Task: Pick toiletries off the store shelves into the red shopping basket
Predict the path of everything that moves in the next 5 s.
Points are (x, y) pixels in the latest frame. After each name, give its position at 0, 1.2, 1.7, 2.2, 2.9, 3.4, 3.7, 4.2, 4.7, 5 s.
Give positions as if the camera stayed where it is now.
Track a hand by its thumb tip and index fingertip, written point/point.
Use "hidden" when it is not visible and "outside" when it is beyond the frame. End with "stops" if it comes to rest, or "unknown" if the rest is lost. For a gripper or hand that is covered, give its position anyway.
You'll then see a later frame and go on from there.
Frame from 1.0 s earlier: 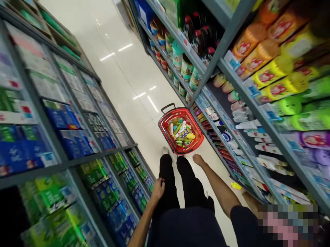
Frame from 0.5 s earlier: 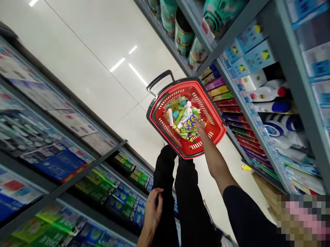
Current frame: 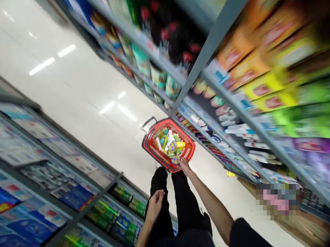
round yellow and blue cream tin: (176, 160) outside hidden hidden outside outside (298, 221) (293, 232) (289, 229) (292, 230)
left hand: (164, 190)/(164, 190) outside unknown

